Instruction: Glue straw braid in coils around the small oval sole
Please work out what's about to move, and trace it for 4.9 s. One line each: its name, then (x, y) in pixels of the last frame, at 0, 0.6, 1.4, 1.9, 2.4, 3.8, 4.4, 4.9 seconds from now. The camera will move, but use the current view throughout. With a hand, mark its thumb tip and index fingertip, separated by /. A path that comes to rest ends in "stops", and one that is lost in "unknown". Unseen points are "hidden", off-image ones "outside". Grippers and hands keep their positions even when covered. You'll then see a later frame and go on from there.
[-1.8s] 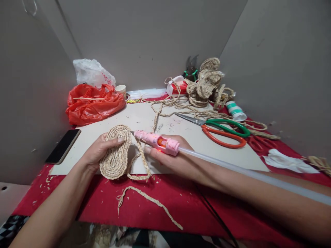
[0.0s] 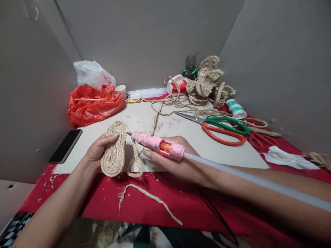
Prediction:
pink hot glue gun with glue stick: (158, 145) (163, 131) (163, 124) (158, 127) (165, 126) (157, 139) stops
left hand: (120, 138)/(122, 137) (117, 130)/(105, 118) (224, 200)/(226, 195) (207, 182)/(207, 176) (156, 163)/(162, 139) (122, 134)/(124, 130) (123, 134)/(124, 133) (124, 135)/(125, 134)
right hand: (146, 151)/(145, 153) (153, 140)/(155, 146) (155, 133)/(164, 135) (152, 135)/(160, 137) (154, 135)/(163, 141) (145, 150)/(137, 140) (143, 144)/(137, 134) (143, 143)/(138, 138)

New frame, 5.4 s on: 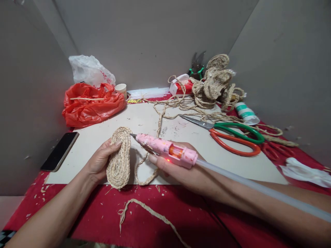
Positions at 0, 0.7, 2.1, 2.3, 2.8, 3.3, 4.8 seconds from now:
oval woven straw sole: (119, 158) (118, 157) (117, 157) (117, 156) (117, 157) (117, 156) (75, 144)
pink hot glue gun with glue stick: (166, 150) (166, 153) (165, 161) (165, 162) (164, 164) (163, 166) (173, 129)
left hand: (123, 145)/(126, 143) (122, 144)/(124, 141) (120, 144)/(123, 141) (120, 143)/(122, 142) (120, 143)/(123, 141) (120, 142)/(122, 142) (65, 130)/(56, 117)
right hand: (149, 158)/(143, 149) (149, 163)/(141, 153) (151, 171)/(166, 180) (150, 171)/(168, 181) (151, 173)/(171, 182) (152, 177)/(166, 187) (175, 134)/(183, 131)

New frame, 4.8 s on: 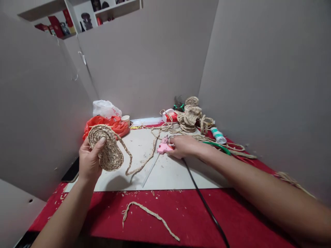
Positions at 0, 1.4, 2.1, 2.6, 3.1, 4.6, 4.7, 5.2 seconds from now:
oval woven straw sole: (106, 147) (126, 157) (127, 157) (127, 157) (131, 161) (127, 153) (127, 155) (124, 155)
long straw braid joined to the sole: (131, 169) (145, 162) (148, 163) (149, 162) (152, 163) (145, 164) stops
left hand: (105, 139)/(101, 134) (129, 151)/(123, 143) (130, 152)/(123, 142) (131, 152)/(123, 142) (132, 151)/(129, 145) (130, 149)/(129, 143) (133, 152)/(130, 143) (131, 151)/(126, 141)
right hand: (166, 150)/(172, 148) (138, 153)/(137, 155) (137, 154)/(140, 153) (140, 150)/(139, 147) (141, 148)/(136, 146) (137, 155)/(138, 158) (137, 156)/(137, 158) (142, 156)/(139, 157)

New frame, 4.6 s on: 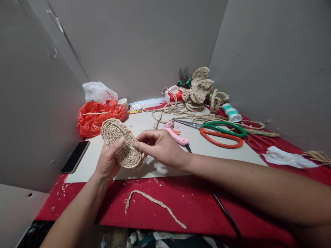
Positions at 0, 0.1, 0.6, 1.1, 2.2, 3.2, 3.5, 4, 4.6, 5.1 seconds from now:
oval woven straw sole: (122, 143) (123, 145) (118, 145) (120, 145) (124, 147) (123, 146) (127, 149) (119, 145) (126, 148) (118, 145)
long straw braid joined to the sole: (143, 158) (144, 158) (143, 161) (144, 163) (144, 161) (142, 159) (146, 164) (140, 156) (144, 162) (140, 155)
left hand: (124, 138)/(124, 131) (128, 141)/(125, 131) (126, 141)/(120, 129) (128, 144)/(130, 138) (132, 145)/(129, 136) (131, 142)/(127, 134) (135, 145)/(132, 141) (125, 139)/(122, 132) (133, 146)/(131, 140) (126, 142)/(123, 134)
right hand: (134, 146)/(135, 148) (133, 146)/(134, 149) (140, 146)/(136, 148) (140, 151)/(139, 153) (133, 145)/(138, 145) (132, 145)/(135, 143) (134, 146)/(136, 146) (136, 139)/(137, 139) (135, 148)/(137, 149) (135, 143)/(134, 143)

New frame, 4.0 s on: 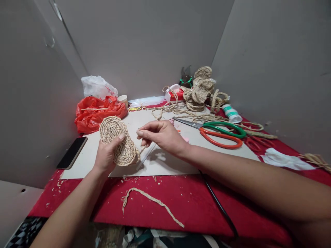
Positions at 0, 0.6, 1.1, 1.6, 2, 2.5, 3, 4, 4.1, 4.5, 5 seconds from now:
oval woven straw sole: (118, 141) (125, 145) (117, 141) (125, 143) (119, 138) (118, 137) (118, 137) (115, 138) (115, 138) (109, 135) (104, 139)
pink hot glue gun with glue stick: (175, 129) (175, 129) (175, 129) (175, 129) (175, 129) (175, 129) (175, 129) (175, 129) (175, 129) (168, 135) hidden
long straw braid joined to the sole: (139, 154) (143, 160) (139, 153) (145, 154) (140, 156) (143, 158) (139, 157) (136, 154) stops
left hand: (125, 136)/(122, 129) (133, 143)/(131, 137) (126, 139)/(123, 130) (133, 142)/(132, 134) (129, 141)/(126, 129) (132, 141)/(126, 130) (132, 141)/(126, 130) (123, 136)/(126, 134) (122, 136)/(126, 134) (115, 132)/(115, 129) (112, 137)/(112, 133)
right hand: (136, 136)/(137, 136) (135, 145)/(137, 147) (136, 139)/(134, 140) (134, 142)/(138, 141) (134, 145)/(137, 142) (135, 146)/(139, 144) (139, 145)/(139, 145) (137, 149)/(126, 141) (136, 150)/(125, 141) (166, 142)/(165, 133) unknown

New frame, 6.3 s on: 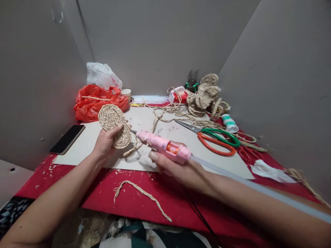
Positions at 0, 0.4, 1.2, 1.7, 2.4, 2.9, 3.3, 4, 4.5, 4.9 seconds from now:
oval woven straw sole: (115, 126) (118, 127) (119, 128) (119, 128) (118, 129) (117, 128) (117, 129) (117, 128) (117, 128) (100, 119)
pink hot glue gun with glue stick: (163, 147) (159, 146) (160, 144) (160, 146) (160, 148) (159, 151) (158, 153) (156, 157) (154, 161) (163, 165)
left hand: (124, 126)/(124, 122) (127, 127)/(128, 124) (127, 128)/(127, 125) (125, 128)/(127, 125) (123, 127)/(126, 124) (123, 127)/(126, 123) (122, 127)/(124, 123) (122, 126)/(123, 123) (122, 126)/(123, 120) (106, 118)/(105, 115)
right hand: (149, 154)/(140, 144) (147, 154)/(141, 145) (148, 152)/(143, 149) (147, 152)/(143, 149) (147, 154)/(140, 150) (147, 156)/(148, 162) (146, 159)/(154, 168) (145, 163)/(154, 172) (143, 167)/(156, 175) (170, 166)/(172, 168)

